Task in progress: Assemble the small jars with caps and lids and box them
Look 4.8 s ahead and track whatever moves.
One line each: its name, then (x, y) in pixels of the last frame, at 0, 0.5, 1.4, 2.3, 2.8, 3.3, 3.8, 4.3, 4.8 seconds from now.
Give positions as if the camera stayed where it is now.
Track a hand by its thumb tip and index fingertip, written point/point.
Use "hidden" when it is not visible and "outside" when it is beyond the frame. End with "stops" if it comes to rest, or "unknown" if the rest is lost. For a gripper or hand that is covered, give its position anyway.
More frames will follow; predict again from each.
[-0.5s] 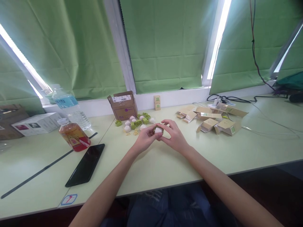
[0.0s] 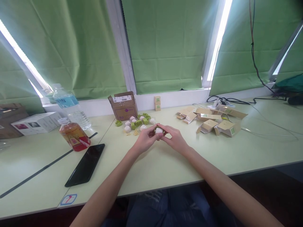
small white rounded jar insert: (159, 131) (159, 133) (162, 134) (165, 137) (166, 135) (166, 135) (164, 139) (164, 140) (166, 134)
green jar lid: (162, 131) (164, 134) (165, 137) (167, 139) (168, 138) (169, 138) (167, 142) (168, 141) (168, 138)
left hand: (163, 134)/(164, 129) (161, 137)/(164, 131) (166, 134)/(161, 136) (169, 137)/(164, 137) (171, 145)/(169, 132) (168, 141)/(170, 133) (168, 145)/(166, 139) (168, 145)/(165, 138) (168, 134)/(163, 133)
right hand: (159, 135)/(156, 124) (158, 141)/(158, 131) (166, 127)/(159, 134) (166, 126)/(166, 137) (166, 124)/(165, 138) (167, 124)/(167, 136) (164, 128)/(166, 142) (165, 127)/(166, 141) (170, 126)/(166, 135)

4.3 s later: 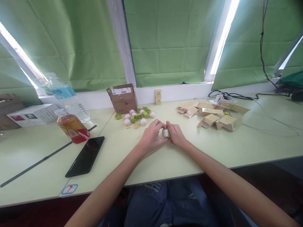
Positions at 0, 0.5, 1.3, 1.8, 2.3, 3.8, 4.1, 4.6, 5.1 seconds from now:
left hand: (168, 138)/(166, 131) (169, 127)/(164, 126) (169, 135)/(167, 135) (169, 135)/(165, 133) (170, 134)/(167, 132) (172, 130)/(163, 131) (169, 130)/(160, 130) (172, 130)/(167, 129) (172, 130)/(169, 131)
right hand: (166, 121)/(167, 135) (171, 120)/(166, 128) (168, 123)/(166, 131) (170, 122)/(164, 132) (172, 121)/(165, 130) (170, 119)/(166, 132) (172, 118)/(166, 130) (171, 118)/(167, 129) (171, 119)/(169, 131)

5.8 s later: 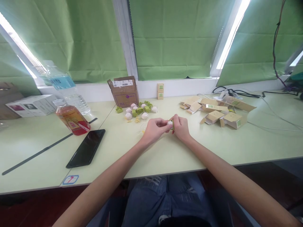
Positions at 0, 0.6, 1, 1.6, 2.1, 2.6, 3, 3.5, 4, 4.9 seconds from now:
small white rounded jar insert: (170, 124) (170, 127) (171, 127) (176, 129) (177, 128) (173, 126) (174, 127) stops
green jar lid: (173, 125) (173, 127) (176, 128) (181, 128) (182, 126) (178, 126) (179, 127) stops
left hand: (175, 126)/(170, 126) (175, 126)/(169, 124) (174, 135)/(173, 125) (177, 138)/(179, 126) (176, 133)/(179, 123) (179, 129)/(173, 120) (177, 129)/(173, 120) (176, 128)/(174, 119) (171, 126)/(175, 118) (174, 132)/(175, 117)
right hand: (173, 114)/(169, 125) (171, 115)/(168, 126) (170, 115)/(168, 127) (172, 115)/(173, 131) (182, 114)/(174, 126) (175, 113)/(169, 127) (175, 112)/(170, 127) (177, 112)/(170, 126) stops

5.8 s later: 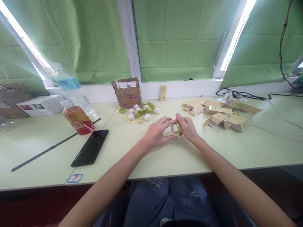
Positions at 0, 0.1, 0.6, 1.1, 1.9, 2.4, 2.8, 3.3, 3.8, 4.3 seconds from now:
small white rounded jar insert: (174, 128) (173, 128) (167, 123) (168, 122) (169, 121) (169, 123) (165, 123) (165, 122) (167, 120) (166, 123)
green jar lid: (179, 127) (177, 126) (170, 121) (169, 127) (173, 119) (173, 120) (170, 122) stops
small clear plastic jar: (147, 132) (147, 132) (147, 132) (147, 132) (147, 132) (147, 132) (147, 132) (147, 132) (147, 132) (164, 128)
left hand: (179, 138)/(178, 123) (178, 135)/(176, 124) (171, 128)/(167, 119) (158, 120)/(161, 118) (157, 119)/(162, 119) (162, 119)/(165, 118) (171, 121)/(166, 119) (167, 120)/(168, 121) (150, 121)/(150, 117) (169, 138)/(166, 119)
right hand: (176, 114)/(176, 128) (176, 113)/(174, 124) (172, 115)/(175, 122) (171, 122)/(174, 126) (173, 115)/(172, 119) (170, 120)/(169, 121) (171, 116)/(172, 122) (171, 115)/(172, 121) (175, 113)/(175, 119) (173, 114)/(173, 119)

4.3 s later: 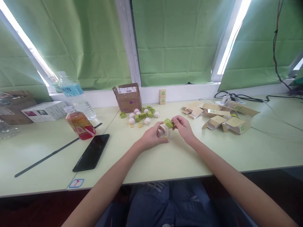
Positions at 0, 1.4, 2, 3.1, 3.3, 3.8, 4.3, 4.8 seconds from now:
green jar lid: (169, 123) (165, 133) (166, 132) (162, 128) (162, 128) stops
left hand: (169, 141)/(165, 123) (167, 142)/(168, 128) (167, 142)/(168, 128) (166, 136)/(163, 123) (167, 135)/(163, 124) (167, 134)/(165, 127) (163, 133)/(159, 122) (164, 131)/(161, 120)
right hand: (172, 117)/(172, 123) (167, 127)/(165, 131) (164, 132)/(166, 130) (165, 127)/(163, 126) (165, 128)/(162, 128) (164, 128)/(162, 129) (201, 120)/(198, 113) (203, 120)/(204, 119)

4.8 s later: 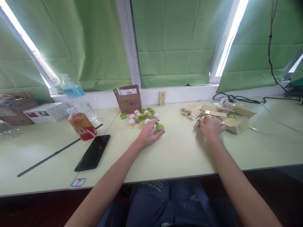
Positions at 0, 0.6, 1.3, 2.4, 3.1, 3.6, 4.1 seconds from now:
small tan cardboard box: (212, 124) (186, 116) (170, 122) (171, 123) (169, 124) stops
left hand: (164, 131)/(160, 121) (168, 131)/(164, 120) (168, 132)/(164, 123) (164, 133)/(172, 126) (169, 131)/(167, 120) (170, 133)/(170, 117) (170, 133)/(170, 117)
right hand: (202, 120)/(203, 119) (191, 115)/(189, 113) (176, 115)/(170, 121) (177, 115)/(170, 120) (169, 129)/(167, 116) (171, 129)/(170, 115) (171, 131)/(167, 118)

